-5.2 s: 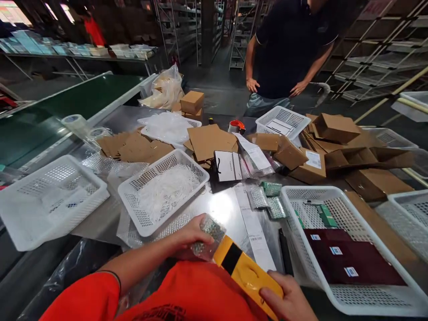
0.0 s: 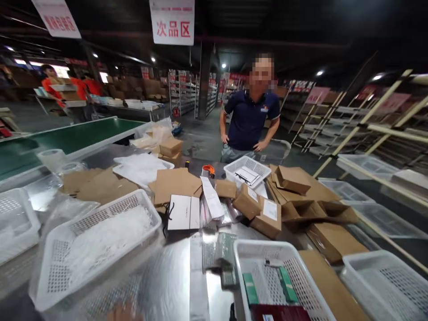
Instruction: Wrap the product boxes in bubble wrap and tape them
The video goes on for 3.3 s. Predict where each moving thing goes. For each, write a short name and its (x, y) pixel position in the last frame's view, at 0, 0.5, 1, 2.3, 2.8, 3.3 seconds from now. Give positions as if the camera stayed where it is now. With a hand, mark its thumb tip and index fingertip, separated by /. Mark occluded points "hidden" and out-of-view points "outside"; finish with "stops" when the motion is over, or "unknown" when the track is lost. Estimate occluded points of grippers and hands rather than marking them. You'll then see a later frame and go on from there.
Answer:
bunch of small green product boxes: (250, 288) (250, 288) (249, 283) (275, 277) (289, 271) (175, 293)
long bubble wrap sheet: (127, 285) (127, 285) (130, 302) (145, 296) (139, 298) (108, 291)
right hand: (213, 299)/(213, 290) (217, 282)/(214, 272) (254, 288)/(253, 276) (269, 276)/(282, 278) (283, 262)/(287, 263) (165, 290)/(177, 284)

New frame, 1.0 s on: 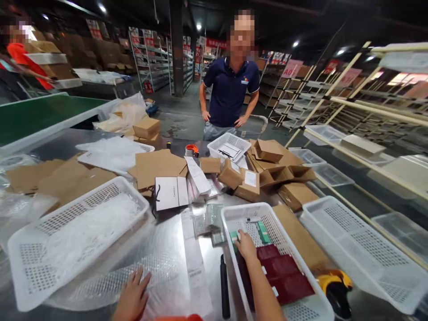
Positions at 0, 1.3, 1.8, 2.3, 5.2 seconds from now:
bunch of small green product boxes: (235, 238) (256, 229) (266, 223) (173, 260) (160, 265)
long bubble wrap sheet: (130, 278) (145, 270) (138, 273) (104, 275) (109, 277)
left hand: (141, 296)/(149, 274) (142, 301)/(150, 276) (154, 295)/(162, 269) (129, 308)/(136, 276) (155, 287)/(152, 249)
right hand: (240, 241)/(239, 232) (251, 229)/(261, 228) (262, 217)/(265, 218) (163, 260)/(175, 253) (166, 259)/(169, 255)

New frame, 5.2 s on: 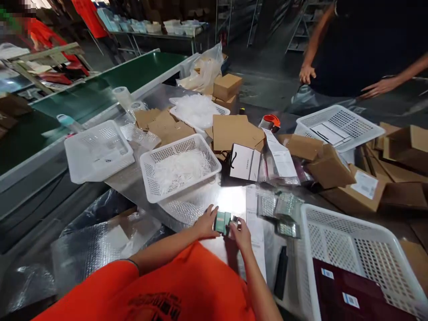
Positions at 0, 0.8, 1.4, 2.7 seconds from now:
bunch of small green product boxes: (223, 223) (224, 220) (227, 226) (214, 218)
left hand: (218, 237)/(218, 207) (222, 239)/(231, 210) (223, 237)/(230, 214) (214, 228)/(222, 207)
right hand: (231, 222)/(232, 219) (229, 221)/(228, 218) (237, 228)/(235, 223) (217, 221)/(216, 224)

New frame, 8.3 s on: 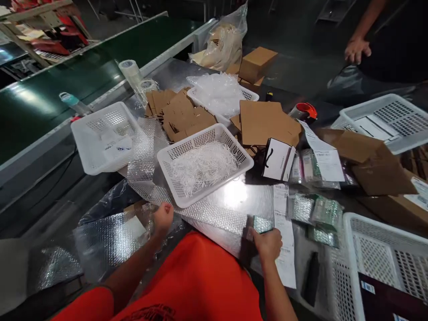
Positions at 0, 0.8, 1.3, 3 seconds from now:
bunch of small green product boxes: (259, 227) (230, 218) (253, 225) (248, 228)
long bubble wrap sheet: (201, 212) (169, 199) (193, 211) (188, 207)
black cutter: (311, 278) (311, 278) (311, 278) (322, 284)
left hand: (171, 208)/(172, 208) (210, 215)/(214, 216) (216, 227)/(221, 222) (218, 223)/(221, 225)
right hand: (251, 228)/(270, 228) (229, 223)/(237, 214) (247, 226)/(265, 226) (298, 262)/(309, 260)

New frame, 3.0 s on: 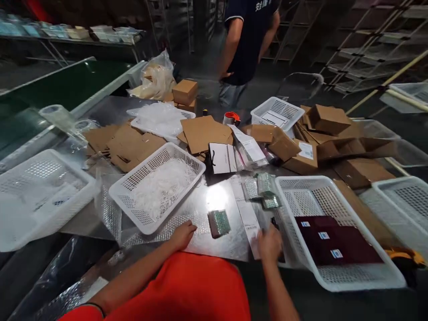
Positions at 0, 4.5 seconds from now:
left hand: (192, 233)/(196, 234) (204, 224)/(208, 224)

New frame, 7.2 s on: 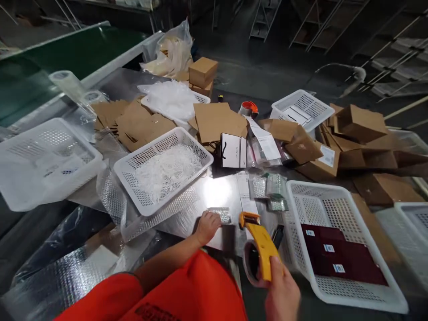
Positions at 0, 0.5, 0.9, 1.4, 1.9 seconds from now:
yellow tape dispenser: (259, 250) (225, 228) (227, 230) (224, 231) (224, 245)
left hand: (219, 222)/(221, 220) (215, 221)/(221, 218) (212, 224)/(216, 203) (211, 220)/(219, 206) (213, 224)/(223, 206)
right hand: (265, 248)/(259, 254) (231, 223)/(233, 234) (230, 227)/(232, 239) (229, 233)/(228, 243) (228, 254)/(224, 261)

